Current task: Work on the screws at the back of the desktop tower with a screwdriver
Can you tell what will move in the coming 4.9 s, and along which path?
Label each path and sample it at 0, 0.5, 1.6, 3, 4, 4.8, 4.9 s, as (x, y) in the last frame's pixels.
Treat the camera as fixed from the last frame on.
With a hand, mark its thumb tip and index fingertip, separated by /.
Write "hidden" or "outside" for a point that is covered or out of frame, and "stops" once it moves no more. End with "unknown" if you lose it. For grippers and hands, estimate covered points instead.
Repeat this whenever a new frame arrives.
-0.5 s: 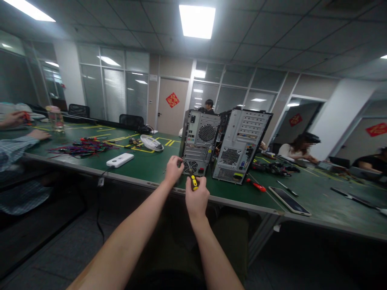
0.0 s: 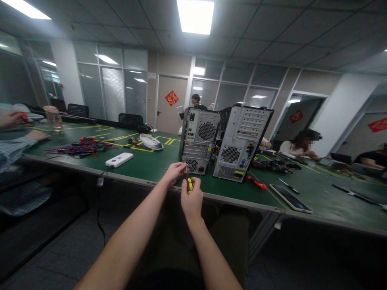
yellow and black screwdriver: (189, 181) (188, 180) (186, 176) (188, 173) (188, 174) stops
right hand: (186, 180)/(188, 179) (186, 180)/(187, 180) (183, 175)/(185, 174) (187, 174)/(191, 172) (187, 176)/(186, 173) (186, 178)/(185, 175) (187, 179)/(184, 175)

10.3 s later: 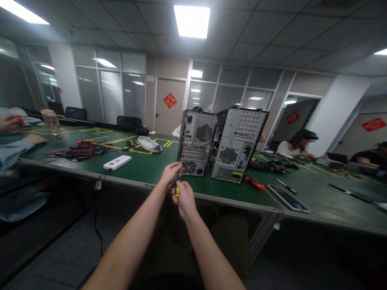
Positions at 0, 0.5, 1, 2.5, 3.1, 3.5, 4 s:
yellow and black screwdriver: (178, 184) (176, 184) (182, 175) (182, 180) (185, 179) (183, 181) (182, 181)
right hand: (177, 180)/(177, 183) (173, 180)/(176, 182) (178, 176)/(180, 178) (181, 182)/(180, 177) (184, 180)/(184, 179) (182, 185)/(183, 176) (180, 183)/(180, 177)

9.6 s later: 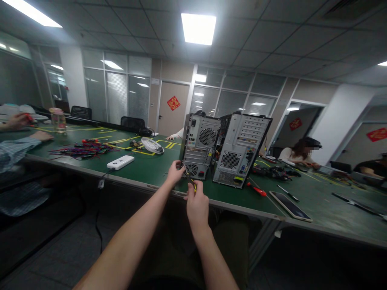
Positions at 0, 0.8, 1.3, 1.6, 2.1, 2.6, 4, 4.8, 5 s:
left hand: (187, 167)/(182, 162) (185, 168)/(187, 168) (186, 167)/(187, 169) (186, 166)/(186, 168) (185, 166)/(187, 169) (186, 167)/(187, 169) (185, 167)/(186, 169) (182, 166)/(181, 166) (182, 167)/(181, 165)
right hand: (190, 184)/(190, 183) (189, 188)/(191, 185) (189, 190)/(190, 182) (190, 192)/(189, 183) (189, 187)/(189, 187) (191, 187)/(192, 183) (186, 185)/(188, 180) (188, 192)/(183, 183) (189, 192)/(185, 185)

